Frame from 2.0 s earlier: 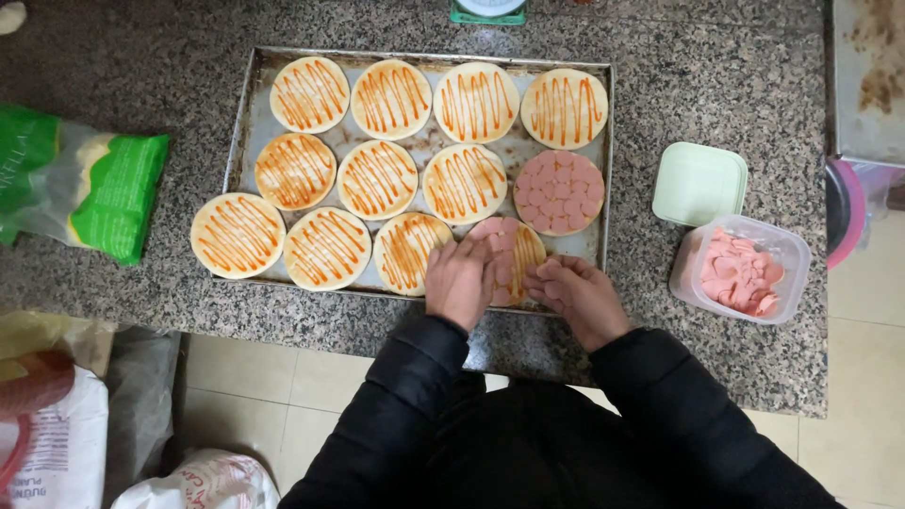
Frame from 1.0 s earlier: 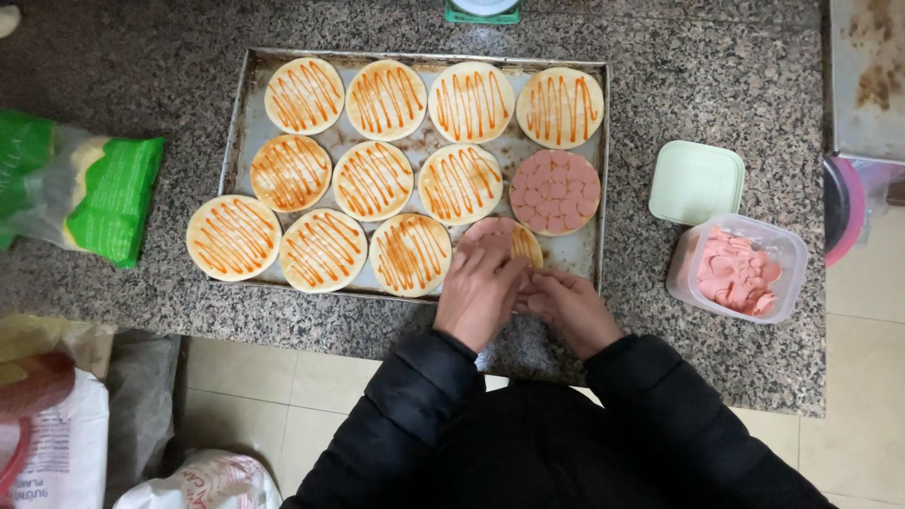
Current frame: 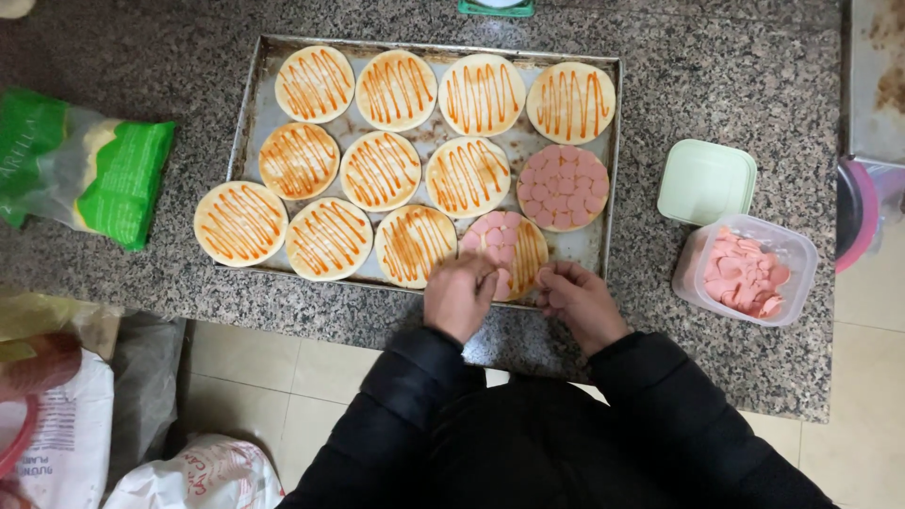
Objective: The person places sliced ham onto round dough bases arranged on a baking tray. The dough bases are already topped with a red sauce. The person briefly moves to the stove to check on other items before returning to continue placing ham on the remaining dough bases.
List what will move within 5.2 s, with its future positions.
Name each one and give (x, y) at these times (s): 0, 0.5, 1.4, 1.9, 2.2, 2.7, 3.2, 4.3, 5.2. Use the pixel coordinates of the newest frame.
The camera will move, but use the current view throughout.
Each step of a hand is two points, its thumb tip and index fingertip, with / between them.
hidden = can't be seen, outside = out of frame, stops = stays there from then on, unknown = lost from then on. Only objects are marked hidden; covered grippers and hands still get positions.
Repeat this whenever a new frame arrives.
small stack of pink ham slices: (546, 279) (543, 282) (516, 288) (515, 283) (509, 284) (535, 271) (531, 264) (524, 271) (531, 273)
left hand: (499, 276)/(496, 269) (491, 274)/(478, 271) (514, 282)/(510, 277) (510, 279)/(513, 275) (509, 279)/(513, 278) (470, 246)/(467, 248) (506, 252)/(512, 260) (492, 259)/(490, 258) (484, 238)/(475, 235)
right hand: (539, 276)/(539, 275) (535, 278)/(535, 278) (518, 281)/(514, 278) (519, 276)/(518, 275) (505, 284)/(510, 276) (534, 267)/(531, 266) (532, 261)/(527, 261) (515, 266)/(520, 263) (529, 264)/(529, 264)

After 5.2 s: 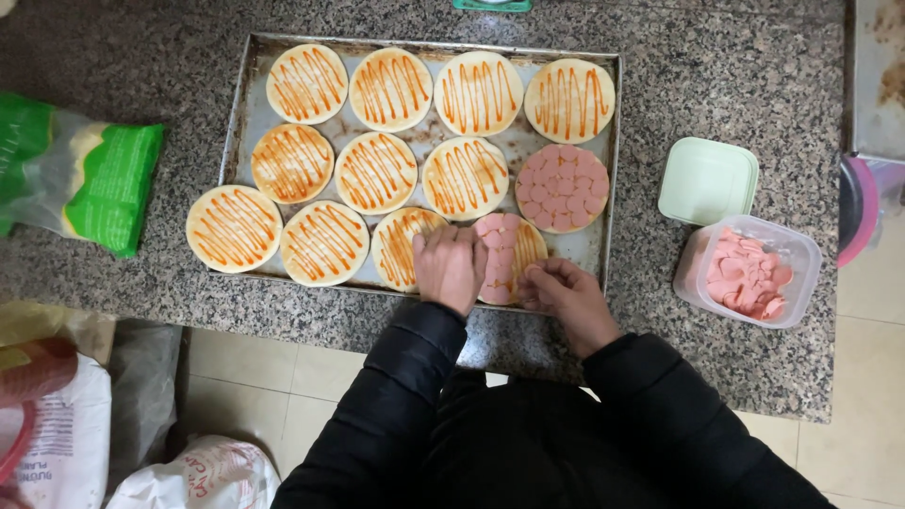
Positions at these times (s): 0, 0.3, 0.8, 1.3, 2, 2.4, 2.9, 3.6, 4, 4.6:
small stack of pink ham slices: (530, 279) (528, 279) (521, 281) (510, 289) (503, 289) (526, 282) (529, 281) (542, 302) stops
left hand: (482, 243)/(473, 240) (480, 243)/(471, 243) (520, 276)/(506, 268) (502, 294)/(504, 286) (490, 285)/(485, 280) (481, 262)/(478, 259) (479, 259)/(468, 250) (472, 282)/(477, 267) (539, 311)/(537, 287) (548, 299)/(545, 293)
right hand: (528, 269)/(528, 269) (526, 270)/(525, 273) (522, 272)/(516, 271) (513, 278)/(503, 292) (503, 286)/(505, 279) (522, 276)/(513, 278) (527, 276)/(517, 278) (546, 258)/(526, 262) (556, 251)/(533, 250) (544, 292)/(536, 280)

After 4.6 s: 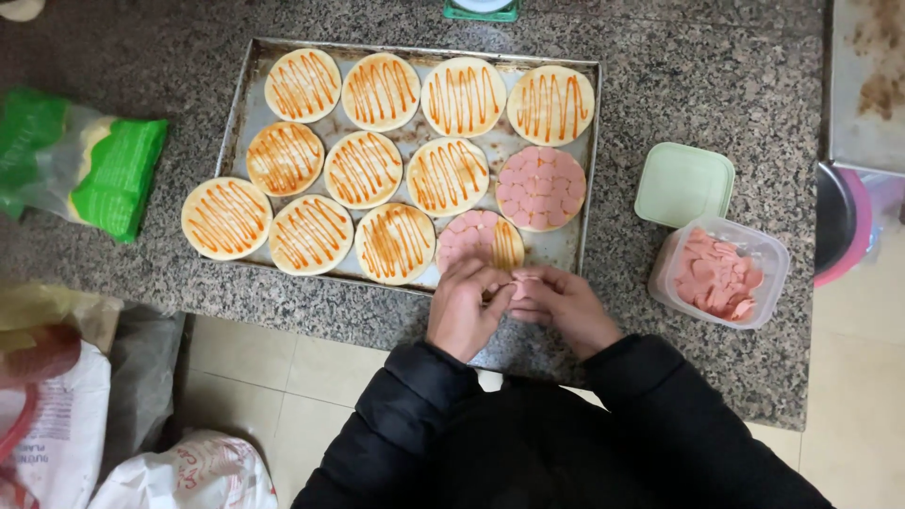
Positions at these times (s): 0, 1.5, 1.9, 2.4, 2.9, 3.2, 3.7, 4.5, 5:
small stack of pink ham slices: (519, 290) (551, 267) (550, 269) (548, 266) (531, 269) (544, 271) (553, 269) (522, 273) hidden
left hand: (517, 288)/(513, 282) (506, 227)/(494, 226) (503, 225)/(495, 223) (509, 242)/(516, 228) (534, 268)/(529, 260) (506, 242)/(504, 245) (518, 241)/(508, 229) (522, 267)/(516, 266) (517, 259)/(508, 252)
right hand: (519, 285)/(513, 275) (548, 262)/(542, 264) (548, 265)/(541, 268) (544, 261)/(539, 260) (539, 269)/(529, 255) (541, 265)/(540, 258) (553, 265)/(545, 263) (534, 274)/(529, 269) (551, 268)/(540, 267)

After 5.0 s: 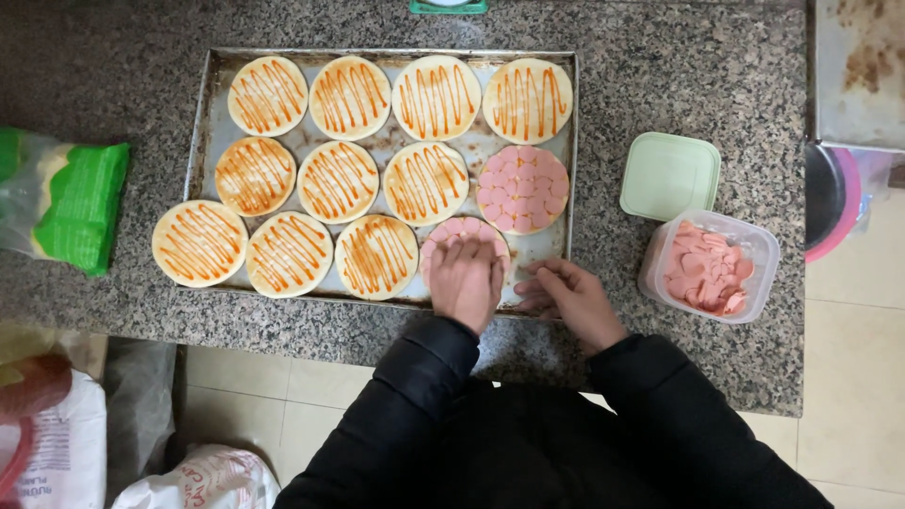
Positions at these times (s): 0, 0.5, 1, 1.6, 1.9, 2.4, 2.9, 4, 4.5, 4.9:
few pink ham slices: hidden hidden hidden (717, 247) (675, 248) (553, 278) (516, 297) (535, 294) (517, 298) (522, 297)
left hand: (503, 264)/(494, 257) (501, 260)/(489, 247) (520, 269)/(504, 269) (536, 271)/(518, 273) (586, 270)/(575, 267) (556, 277)/(563, 260) (516, 297)/(517, 284) (495, 282)/(483, 274) (520, 297)/(504, 293) (467, 287)/(463, 285)
right hand: (538, 272)/(527, 270) (538, 274)/(526, 275) (692, 246)/(692, 231) (722, 247)/(722, 235) (673, 242)/(664, 236) (552, 284)/(538, 266) (520, 301)/(509, 285) (535, 293)/(529, 285) (519, 298)/(515, 291) (525, 295)/(517, 292)

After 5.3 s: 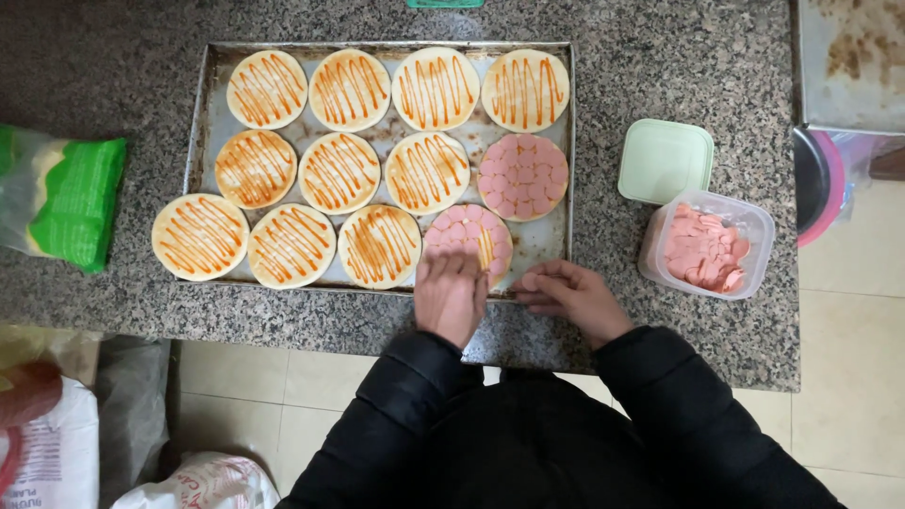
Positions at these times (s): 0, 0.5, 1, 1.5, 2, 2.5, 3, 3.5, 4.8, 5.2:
few pink ham slices: (527, 283) (529, 283) (516, 278) (483, 237) hidden hidden hidden hidden hidden hidden
pinch of pink ham slices: hidden hidden hidden hidden hidden hidden hidden (695, 237) (529, 279) (534, 282)
left hand: (489, 279)/(480, 267) (487, 275)/(477, 259) (516, 277)/(507, 273) (495, 239)/(491, 234) (487, 231)/(477, 219) (521, 237)/(508, 243) (548, 264)/(535, 263) (554, 272)/(541, 272) (496, 252)/(493, 249) (486, 247)/(476, 234)
right hand: (532, 279)/(524, 277) (533, 279)/(522, 280) (519, 278)/(516, 271) (534, 261)/(531, 253) (539, 260)/(531, 258) (706, 232)/(703, 222) (660, 266)/(684, 234) (689, 241)/(699, 229) (525, 280)/(520, 276) (532, 283)/(527, 278)

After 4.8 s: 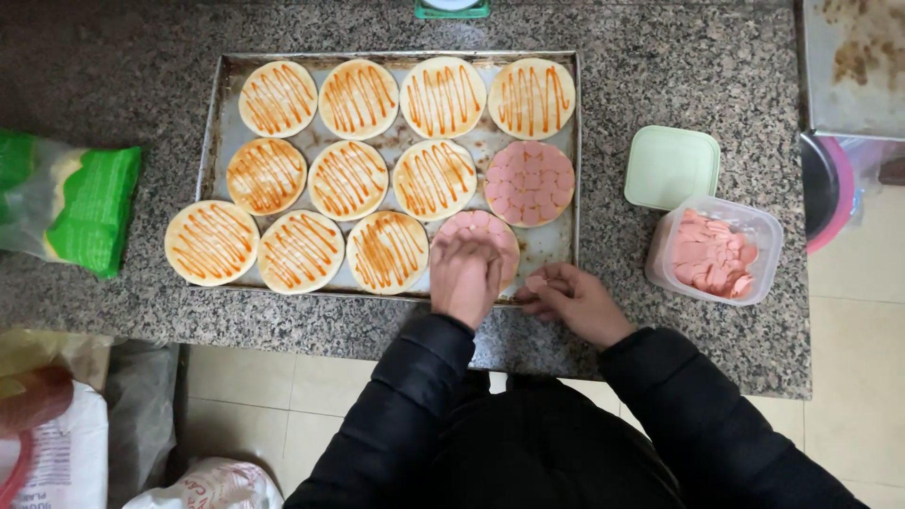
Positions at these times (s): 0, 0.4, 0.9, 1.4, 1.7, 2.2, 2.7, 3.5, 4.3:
left hand: (502, 259)/(499, 256) (492, 254)/(482, 241) (516, 284)/(504, 287) (492, 269)/(483, 260) (491, 268)/(480, 255) (453, 272)/(451, 263) (499, 276)/(492, 274) (573, 282)/(565, 277) (608, 275)/(610, 257)
right hand: (531, 287)/(526, 283) (538, 290)/(533, 285) (524, 286)/(517, 289) (536, 279)/(527, 282) (535, 281)/(528, 285) (544, 280)/(535, 281) (607, 259)/(595, 254) (725, 247)/(732, 241) (663, 231)/(649, 242)

